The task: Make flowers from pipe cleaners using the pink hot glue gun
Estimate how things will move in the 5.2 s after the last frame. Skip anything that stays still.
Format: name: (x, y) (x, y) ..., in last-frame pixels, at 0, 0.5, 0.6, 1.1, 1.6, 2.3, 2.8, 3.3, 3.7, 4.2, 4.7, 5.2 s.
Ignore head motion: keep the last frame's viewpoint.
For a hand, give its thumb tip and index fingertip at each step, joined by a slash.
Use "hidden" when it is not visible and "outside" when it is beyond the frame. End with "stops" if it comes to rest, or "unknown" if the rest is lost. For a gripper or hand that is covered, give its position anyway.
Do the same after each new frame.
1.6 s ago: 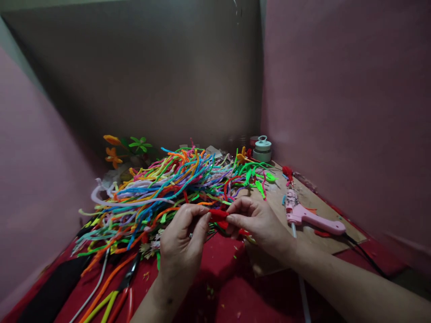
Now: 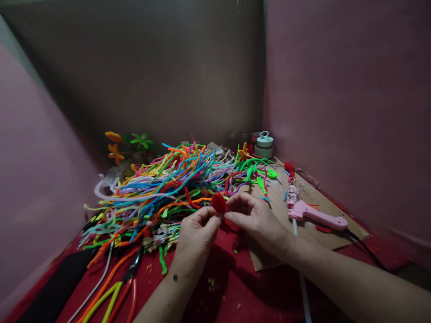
red pipe cleaner petal: (219, 203) (227, 203) (226, 204) (224, 204) (226, 204) (226, 210) (226, 212) (225, 213) (226, 209) (228, 202) (229, 202) (228, 208)
left hand: (225, 217)/(224, 225) (227, 214)/(223, 212) (226, 214)/(224, 214) (227, 213)/(225, 215) (230, 216)/(229, 216) (219, 220)/(224, 215) (217, 219)/(224, 215) (215, 219)/(222, 215) (209, 217)/(208, 201) (201, 207)/(204, 223) (203, 205)/(201, 214) (226, 217)/(225, 220)
right hand: (225, 217)/(229, 210) (227, 209)/(231, 211) (226, 210)/(230, 212) (225, 210)/(230, 213) (225, 210)/(229, 213) (236, 211)/(232, 209) (237, 209)/(233, 211) (236, 211)/(232, 215) (245, 213)/(236, 215) (242, 199)/(242, 197) (239, 196)/(242, 193) (236, 203)/(238, 202)

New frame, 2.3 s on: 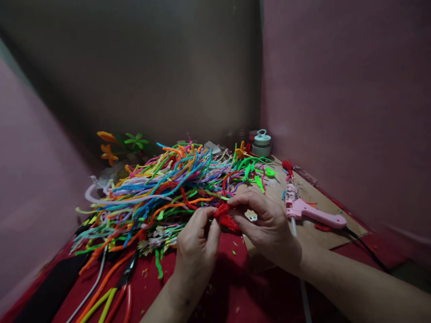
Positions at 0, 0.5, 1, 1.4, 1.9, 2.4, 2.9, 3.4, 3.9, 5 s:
red pipe cleaner petal: (223, 211) (224, 214) (222, 215) (223, 210) (225, 203) (226, 203) (226, 209) (226, 211) (227, 215) (227, 217)
left hand: (217, 221)/(222, 216) (214, 221)/(221, 216) (212, 221)/(219, 217) (206, 219)/(205, 202) (197, 208)/(201, 226) (200, 207)/(198, 215) (224, 219)/(223, 222) (222, 220)/(227, 227) (229, 224)/(228, 240) (233, 231)/(231, 242)
right hand: (234, 212)/(230, 210) (235, 211)/(231, 212) (234, 212)/(229, 217) (243, 214)/(233, 217) (240, 199)/(240, 197) (237, 197)/(240, 194) (234, 203)/(236, 203) (235, 208)/(234, 209) stops

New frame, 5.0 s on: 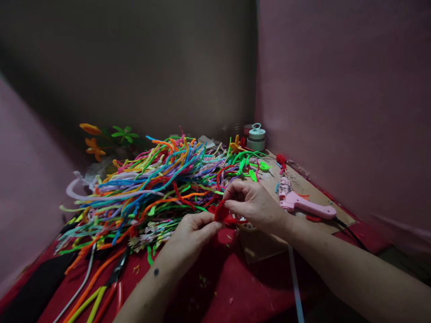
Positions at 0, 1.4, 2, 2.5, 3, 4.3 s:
red pipe cleaner petal: (220, 211) (219, 207) (208, 197) (198, 194) (179, 188) (192, 191)
pink hot glue gun: (298, 202) (298, 202) (293, 200) (303, 171) hidden (238, 183)
left hand: (226, 224)/(225, 235) (220, 220)/(216, 233) (212, 210)/(208, 223) (205, 208)/(208, 215) (188, 199)/(192, 205) (199, 202)/(198, 211)
right hand: (230, 204)/(226, 205) (225, 194)/(221, 197) (306, 205)/(289, 180) (300, 190)/(291, 183) unknown

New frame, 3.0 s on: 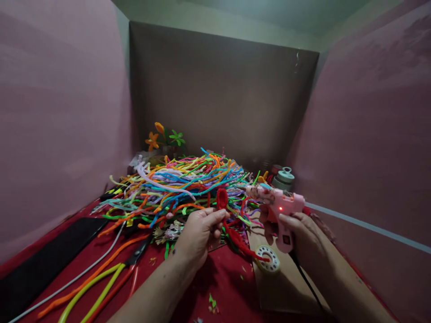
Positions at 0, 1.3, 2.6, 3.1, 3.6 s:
red pipe cleaner petal: (222, 199) (230, 206) stops
left hand: (228, 212)/(227, 218) (234, 218)/(229, 226) stops

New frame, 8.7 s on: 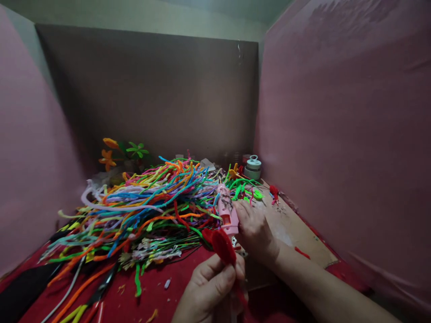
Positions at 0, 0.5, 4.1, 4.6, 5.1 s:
red pipe cleaner petal: (224, 247) (219, 239) (195, 205) stops
pink hot glue gun: (227, 212) (227, 211) (242, 216) (240, 217) (239, 221)
left hand: (236, 268)/(241, 274) (238, 263)/(240, 270) (202, 216)/(205, 222) (201, 216)/(206, 217) (199, 216)/(203, 220)
right hand: (234, 217)/(229, 205) (233, 219)/(229, 205) (234, 233)/(232, 229) (234, 234)/(229, 233) (231, 236)/(221, 215)

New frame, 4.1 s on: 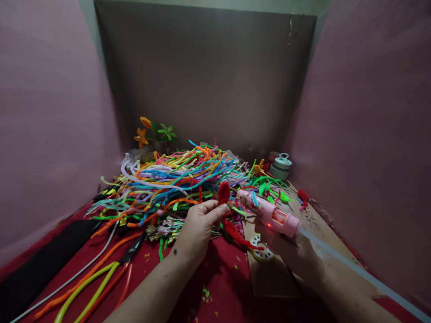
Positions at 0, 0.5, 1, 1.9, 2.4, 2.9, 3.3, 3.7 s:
right hand: (261, 231)/(258, 226) (262, 232)/(257, 230) (260, 233)/(250, 209) unknown

